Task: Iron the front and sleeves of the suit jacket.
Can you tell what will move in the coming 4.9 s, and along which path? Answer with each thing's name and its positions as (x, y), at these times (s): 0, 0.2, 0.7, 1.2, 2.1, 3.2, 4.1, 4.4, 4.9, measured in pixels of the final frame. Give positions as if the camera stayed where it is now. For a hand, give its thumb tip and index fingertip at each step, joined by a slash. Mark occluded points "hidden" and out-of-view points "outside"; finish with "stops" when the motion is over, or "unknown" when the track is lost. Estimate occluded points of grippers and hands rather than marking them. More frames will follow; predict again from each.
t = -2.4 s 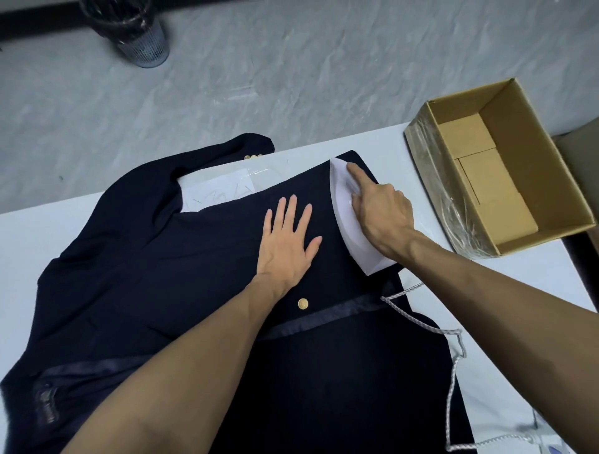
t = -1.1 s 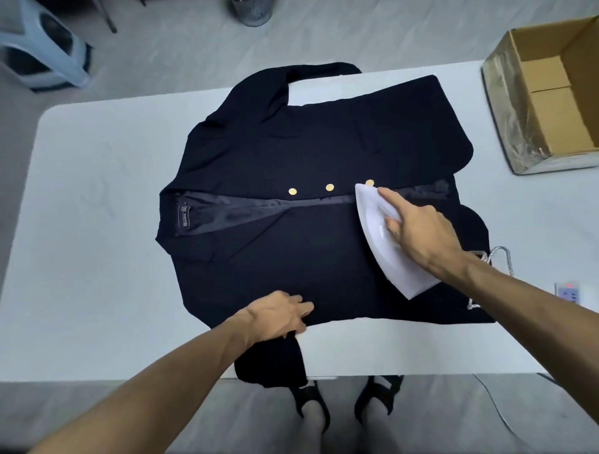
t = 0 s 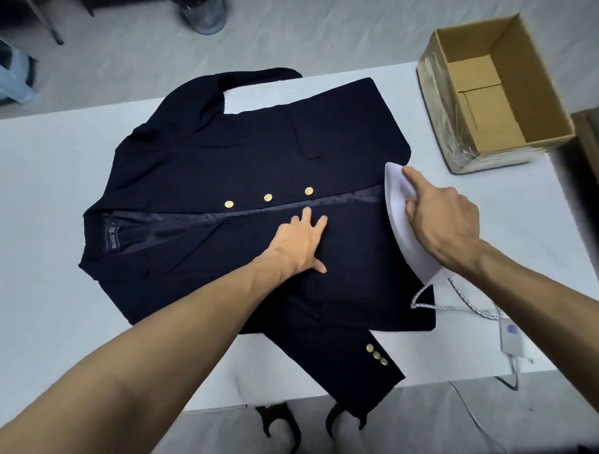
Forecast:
white electric iron: (410, 225) (429, 218) (434, 183) (422, 209) (458, 203) (451, 208) (310, 273) (264, 283) (281, 262)
navy suit jacket: (262, 206) (265, 207) (258, 187) (250, 198) (256, 189) (261, 191) (261, 200) (258, 204) (246, 205)
left hand: (324, 265)/(316, 217) (332, 240)/(320, 233) (278, 150)/(268, 153) (325, 324)/(338, 307) (358, 249)/(353, 256) (328, 305)/(323, 269) (179, 291)/(183, 298) (176, 303)/(168, 314) (204, 320)/(197, 278)
right hand: (419, 195)/(410, 168) (439, 190)/(432, 163) (444, 157)/(441, 125) (431, 187)/(423, 157) (468, 177)/(464, 145) (451, 183)/(444, 147) (310, 261)/(303, 242) (255, 266)/(255, 254) (270, 233)/(281, 226)

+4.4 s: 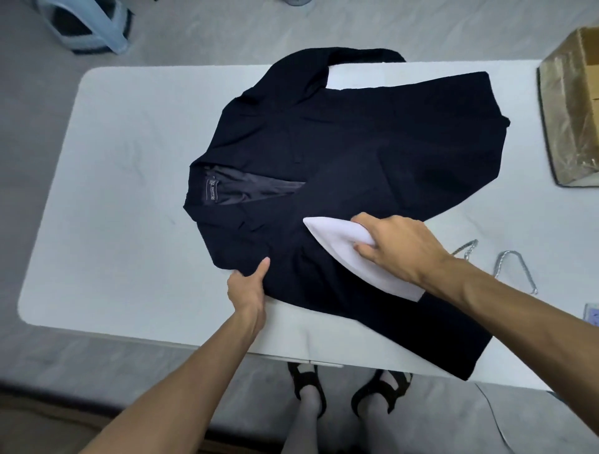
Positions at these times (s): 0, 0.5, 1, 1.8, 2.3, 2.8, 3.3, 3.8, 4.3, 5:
white electric iron: (363, 255) (375, 239) (427, 207) (563, 208) outside outside (467, 230) (329, 253) (269, 242) (278, 254)
navy suit jacket: (342, 183) (337, 181) (337, 178) (330, 172) (345, 166) (340, 171) stops
left hand: (267, 259)/(257, 267) (290, 279)/(291, 240) (359, 268)/(355, 208) (404, 262)/(407, 258) (483, 293)/(486, 294) (470, 323)/(487, 286) (300, 227)/(285, 203) (234, 235)/(233, 213) (224, 229)/(225, 206) (255, 223)/(265, 200)
right hand: (358, 237)/(357, 227) (372, 211)/(380, 206) (433, 182)/(441, 175) (583, 183)/(593, 180) outside outside (455, 204)/(454, 192) (320, 255)/(307, 238) (242, 253)/(252, 234) (248, 270)/(262, 254)

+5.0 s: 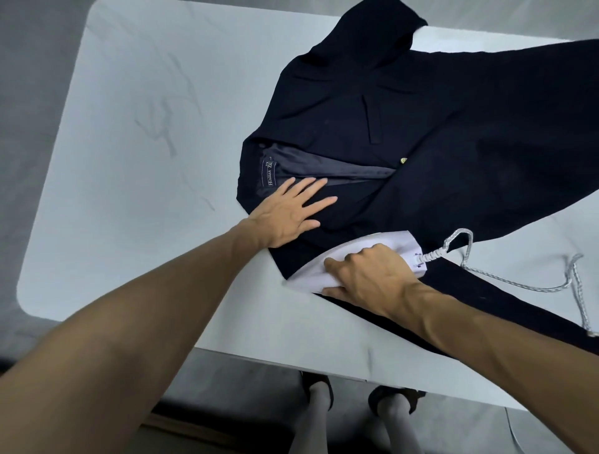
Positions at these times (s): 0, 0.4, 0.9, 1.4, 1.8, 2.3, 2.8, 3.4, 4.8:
white electric iron: (358, 263) (359, 258) (366, 262) (370, 261) (391, 273) (395, 279) (430, 291) (448, 294) (424, 300)
left hand: (319, 218)/(332, 191) (318, 217)/(329, 194) (320, 218)/(329, 192) (341, 218)/(353, 197) (344, 223)/(354, 197) (353, 236)/(348, 202) (356, 243)/(371, 217) (374, 248)/(393, 228) (380, 265)/(395, 238)
right hand: (322, 281)/(333, 260) (320, 278)/(336, 259) (332, 290)/(348, 273) (340, 298)/(361, 283) (353, 297)/(374, 286) (361, 306)/(381, 292) (388, 313)/(400, 293) (402, 310)/(413, 291) (388, 324)/(400, 304)

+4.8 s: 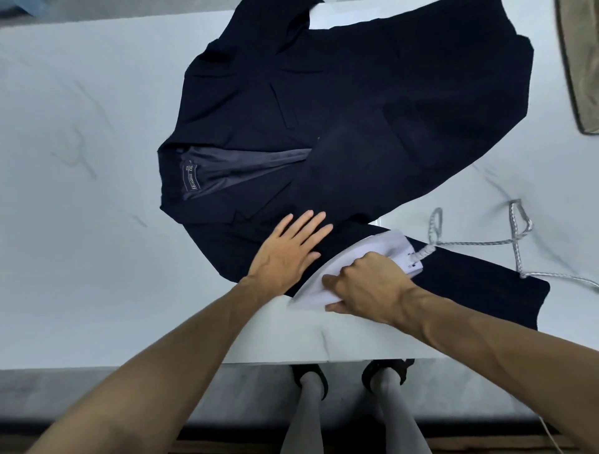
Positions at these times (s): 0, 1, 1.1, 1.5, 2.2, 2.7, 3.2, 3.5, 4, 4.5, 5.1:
white electric iron: (358, 271) (386, 261) (375, 262) (416, 265) (376, 257) (452, 285) (426, 283) (459, 291) (455, 290) (477, 299) (523, 301)
left hand: (315, 246)/(324, 216) (331, 238)/(344, 213) (330, 236)/(344, 211) (331, 239)/(339, 208) (321, 230)/(337, 213) (320, 239)/(338, 207) (368, 260)/(370, 231) (371, 262)/(371, 230) (372, 262)/(371, 230) (401, 275)/(404, 242) (420, 283)/(419, 248)
right hand: (326, 302)/(338, 280) (365, 301)/(379, 282) (357, 299)/(372, 282) (394, 301)/(401, 280) (350, 298)/(357, 277) (429, 322)/(432, 298) (413, 328)/(413, 302) (441, 333)/(443, 308) (440, 328)/(441, 304) (461, 341)/(461, 316) (534, 350)/(549, 328)

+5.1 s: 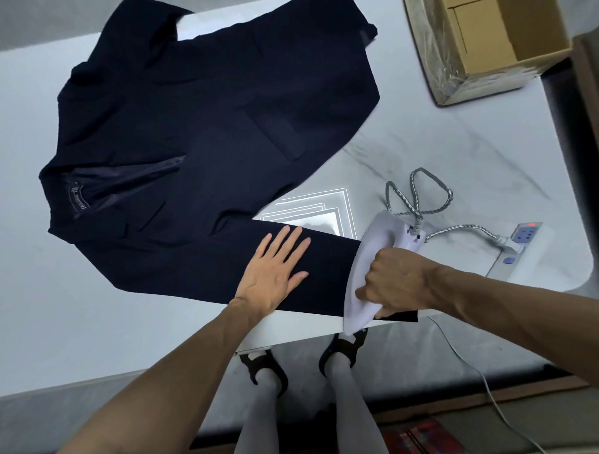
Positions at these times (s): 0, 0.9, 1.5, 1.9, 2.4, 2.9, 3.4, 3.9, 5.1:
white electric iron: (380, 269) (413, 274) (422, 276) (403, 285) (401, 279) (392, 253) (353, 121) (386, 80) (360, 130)
navy suit jacket: (211, 146) (211, 146) (211, 146) (211, 146) (211, 146) (211, 146) (211, 146) (223, 190) (253, 211)
left hand: (303, 266)/(301, 233) (336, 279)/(334, 243) (343, 304)/(336, 243) (338, 306)/(336, 243) (339, 306)/(337, 242) (262, 241)/(271, 225) (274, 190)/(259, 140) (255, 249)/(268, 238) (267, 184)/(253, 172)
right hand: (396, 312)/(394, 290) (423, 316)/(429, 297) (412, 311)/(421, 296) (403, 310)/(414, 314) (398, 309)/(410, 300) (381, 261)/(405, 244) (350, 92)/(362, 99) (382, 40)/(396, 42) (346, 115)/(355, 103)

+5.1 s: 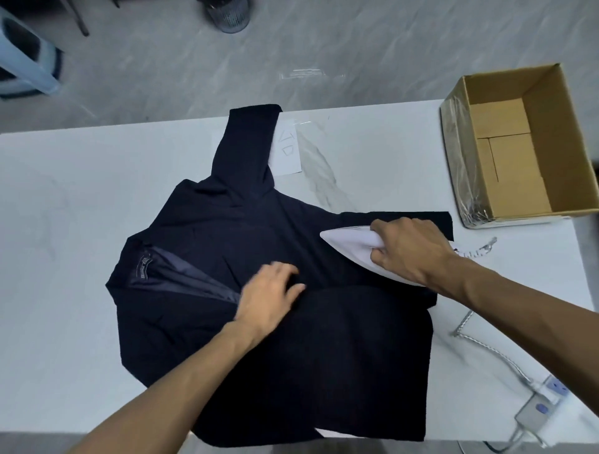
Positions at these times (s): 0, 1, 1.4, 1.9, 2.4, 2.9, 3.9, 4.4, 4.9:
white electric iron: (386, 253) (325, 277) (331, 266) stops
navy suit jacket: (276, 304) (268, 311) (256, 296) (232, 269) (253, 273) (269, 284) (260, 287) (258, 284) (259, 281)
left hand: (293, 285)/(282, 268) (206, 219)/(192, 203) (214, 189)/(212, 189) (221, 122)/(236, 138) (261, 141)/(253, 137) (242, 163)/(242, 170) (251, 217)/(242, 188) (269, 198)/(257, 173) (286, 196)/(280, 185)
right hand: (374, 246)/(383, 239) (276, 254)/(290, 239) (238, 142)/(244, 147) (223, 107)/(248, 111) (326, 158)/(329, 175) (387, 143)/(392, 148) (298, 233)/(307, 231) (285, 178)/(288, 186) (340, 123)/(333, 128)

